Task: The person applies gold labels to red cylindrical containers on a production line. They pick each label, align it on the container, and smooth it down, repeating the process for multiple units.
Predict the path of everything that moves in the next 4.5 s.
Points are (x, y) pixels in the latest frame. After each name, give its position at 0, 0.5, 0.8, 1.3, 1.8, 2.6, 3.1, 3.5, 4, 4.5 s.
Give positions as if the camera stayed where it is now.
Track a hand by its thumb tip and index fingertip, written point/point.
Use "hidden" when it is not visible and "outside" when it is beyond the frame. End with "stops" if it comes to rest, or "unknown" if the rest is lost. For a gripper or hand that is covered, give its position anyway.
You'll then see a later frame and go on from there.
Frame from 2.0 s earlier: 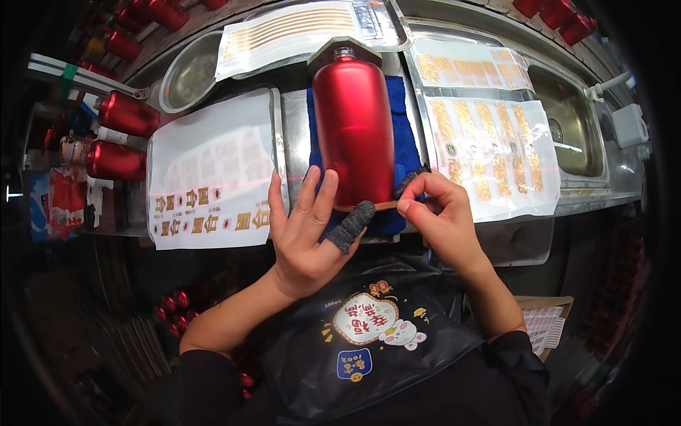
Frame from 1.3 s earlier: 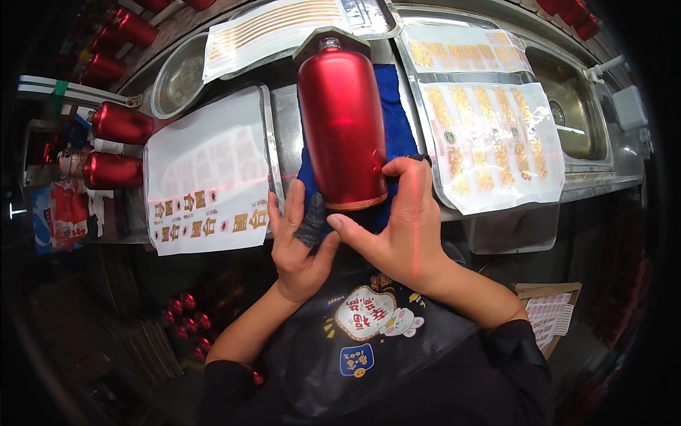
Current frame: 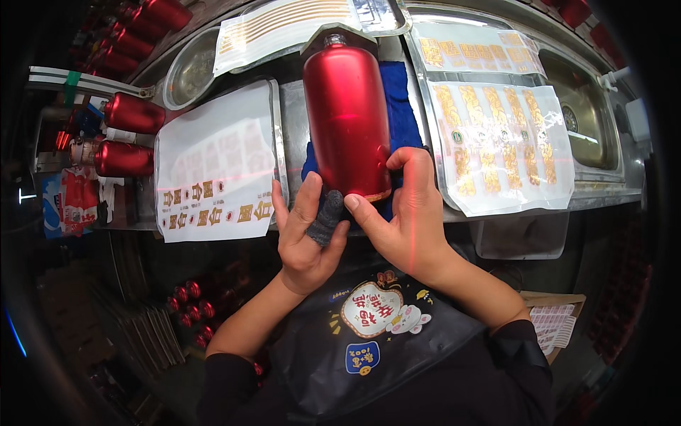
square gold text label: (450, 54) (450, 54) (450, 54) (450, 54) (450, 54) (450, 54) (452, 38) (445, 23) (383, 88) (315, 115)
dark blue squeegee: hidden hidden hidden hidden hidden (481, 65) (486, 60) (486, 57) (494, 148) (436, 145)
left hand: (341, 222)/(335, 200) (346, 222)/(345, 203) (375, 215)/(374, 201) (371, 193)/(349, 139) (351, 200)/(332, 141) (307, 182)/(284, 146) (306, 179)/(284, 142) (363, 229)/(323, 134) (377, 202)/(339, 128) (331, 171)/(298, 123)
right hand: (361, 199)/(389, 161) (370, 195)/(389, 163) (420, 185)/(416, 162) (404, 233)/(404, 210) (374, 246)/(346, 215) (459, 42)/(455, 24) (454, 45)/(454, 32) (457, 25)/(459, 22) (432, 97)/(437, 89) (363, 111)/(360, 92)

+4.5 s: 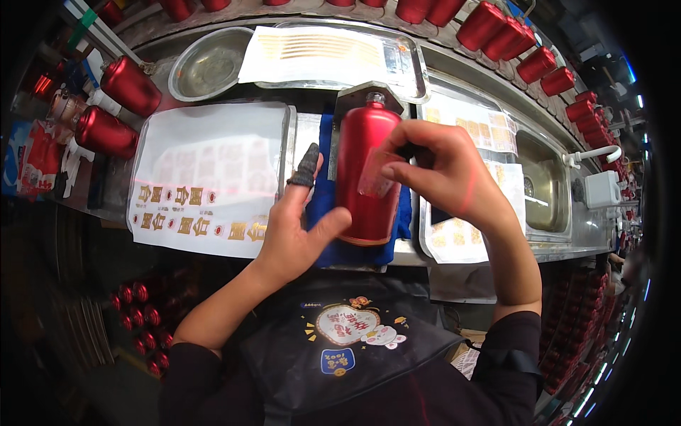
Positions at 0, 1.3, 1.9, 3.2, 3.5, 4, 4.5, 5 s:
thin gold strip decal: (366, 242) (363, 244) (363, 243) (362, 246) (365, 246) (358, 245) (349, 243) (369, 243)
dark blue squeegee: (441, 211) hidden hidden (440, 171) (407, 105) (382, 218) (385, 244) (438, 226)
left hand: (349, 213)/(314, 158) (356, 175)/(345, 139) (362, 187)/(339, 139) (365, 203)/(341, 148) (367, 207)/(349, 152) (333, 183)/(350, 165) (346, 257)/(320, 154) (373, 255)/(374, 174)
right hand: (390, 170)/(391, 154) (390, 171)/(408, 140) (381, 171)/(406, 141) (436, 167)/(448, 134) (406, 109)/(404, 95) (381, 190)/(381, 185) (381, 250)/(371, 248) (431, 186)/(427, 184)

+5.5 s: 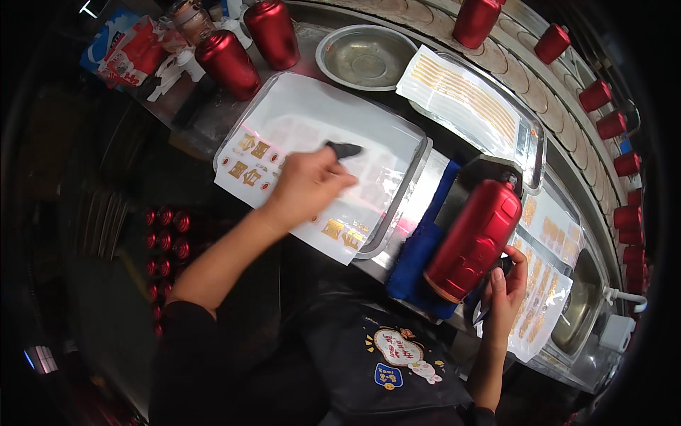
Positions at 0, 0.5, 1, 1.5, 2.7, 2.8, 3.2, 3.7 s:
large gold two-character label: (311, 142) (316, 120) (311, 91) hidden (495, 233) (497, 233) (496, 233) (491, 236)
dark blue squeegee: (480, 309) (480, 306) (479, 307) hidden hidden hidden hidden (497, 280)
left hand: (352, 188)/(343, 173) (319, 97)/(304, 67) (304, 75)/(305, 62) (394, 250)/(420, 236) (473, 259)/(467, 191) (472, 259)/(466, 190) (473, 259)/(467, 190) (482, 223)/(470, 181)
right hand: (493, 269)/(504, 250) (493, 266)/(505, 246) (492, 266)/(501, 247) (443, 292)/(501, 244) (478, 255)/(504, 210) (480, 255)/(506, 210) (480, 253)/(504, 205) (508, 226)/(513, 201)

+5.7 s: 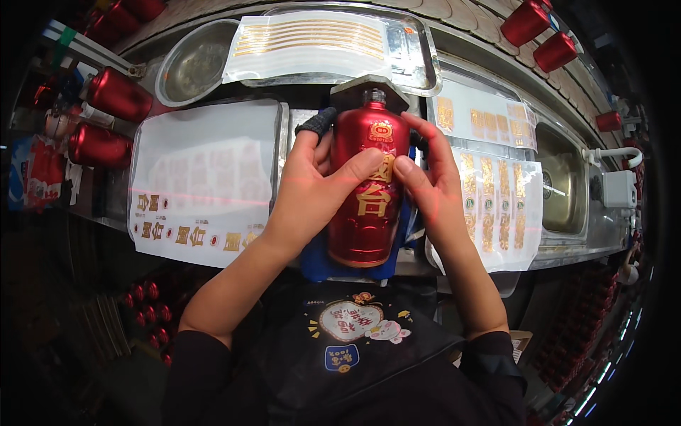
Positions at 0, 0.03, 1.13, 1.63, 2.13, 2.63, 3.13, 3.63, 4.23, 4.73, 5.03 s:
red bottle: (368, 181) (368, 182) (367, 182) (370, 182) (364, 182) (366, 186) (354, 177) (360, 176) (368, 185) (371, 183) (373, 188)
large gold two-character label: (377, 175) (376, 175) (376, 173) (379, 172) (371, 171) (364, 184) (351, 145) (355, 175) (374, 176) (375, 171) (378, 182)
dark blue squeegee: (413, 229) (413, 231) hidden hidden (391, 212) (411, 159) (391, 171) (377, 269) (413, 219) (427, 231) (411, 226)
left hand: (375, 159)/(348, 128) (373, 166)/(346, 131) (370, 213)/(338, 143) (373, 212)/(340, 137) (365, 217)/(336, 147) (364, 219)/(336, 151) (322, 211)/(324, 145) (346, 187)/(336, 142) (366, 211)/(365, 174) (369, 233)/(381, 201) (368, 191)/(347, 170)
right hand: (389, 162)/(406, 115) (391, 170)/(409, 120) (383, 202)/(416, 132) (385, 202)/(417, 131) (394, 207)/(407, 170) (409, 143)/(427, 118) (369, 223)/(371, 207) (380, 266)/(391, 249) (417, 207)/(433, 200) (419, 203)/(419, 210) (385, 206)/(411, 192)

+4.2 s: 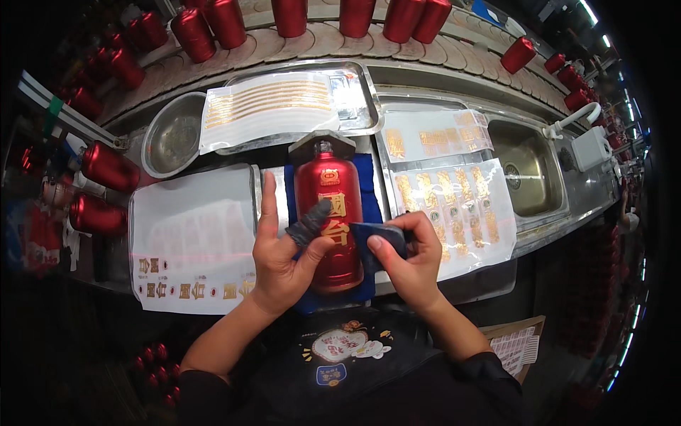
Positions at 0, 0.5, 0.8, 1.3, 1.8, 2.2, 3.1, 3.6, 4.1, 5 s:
red bottle: (330, 218) (333, 217) (335, 220) (339, 221) (336, 219) (332, 211) (312, 209) (317, 208) (322, 214) (322, 214)
thin gold strip decal: (338, 288) (342, 287) (339, 292) (342, 294) (354, 294) (343, 288) (320, 273) (323, 272) (328, 280) (328, 280)
large gold two-character label: (333, 210) (334, 206) (338, 214) (344, 209) (341, 202) (337, 194) (309, 196) (314, 193) (321, 202) (321, 202)
gold band label with green emblem: (485, 203) (485, 203) (485, 203) (485, 203) (485, 203) (485, 203) (480, 208) (506, 199) (520, 183) (332, 256)
dark blue squeegee: (378, 240) (390, 246) (375, 246) (379, 247) (384, 158) (382, 237) (498, 246) (533, 231) (541, 206) (407, 284)
left hand: (331, 239)/(325, 210) (339, 258)/(344, 230) (330, 223)/(313, 211) (335, 184)/(318, 185) (336, 283)/(330, 262) (333, 227)/(328, 201) (314, 228)/(292, 201) (310, 226)/(289, 199) (268, 221)/(252, 184) (284, 254)/(280, 223)
right hand: (378, 229)/(392, 220) (377, 224)/(380, 230) (348, 233)/(370, 217) (355, 232)/(376, 217) (379, 173)/(369, 148) (381, 266)/(374, 259) (485, 224)/(506, 209) (519, 203)/(521, 206) (533, 184)/(535, 184) (383, 244)/(387, 246)

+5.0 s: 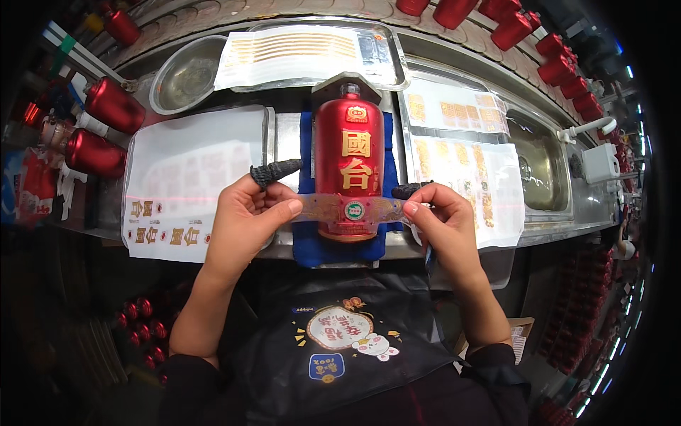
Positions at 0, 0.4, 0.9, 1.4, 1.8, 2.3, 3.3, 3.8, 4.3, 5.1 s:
dark blue squeegee: (428, 251) (420, 255) (420, 240) (402, 249) (406, 249) (409, 248) hidden hidden (404, 229) (419, 214)
left hand: (299, 204)/(296, 170) (304, 194)/(300, 183) (326, 197)/(307, 145) unknown
right hand: (407, 205)/(410, 208) (392, 202)/(392, 204) (401, 194)/(399, 178) (373, 205)/(384, 173) (377, 206)/(384, 175) (378, 204)/(384, 174) (379, 220)/(385, 176) (379, 221)/(388, 172) (374, 228)/(383, 173) (405, 211)/(417, 196)

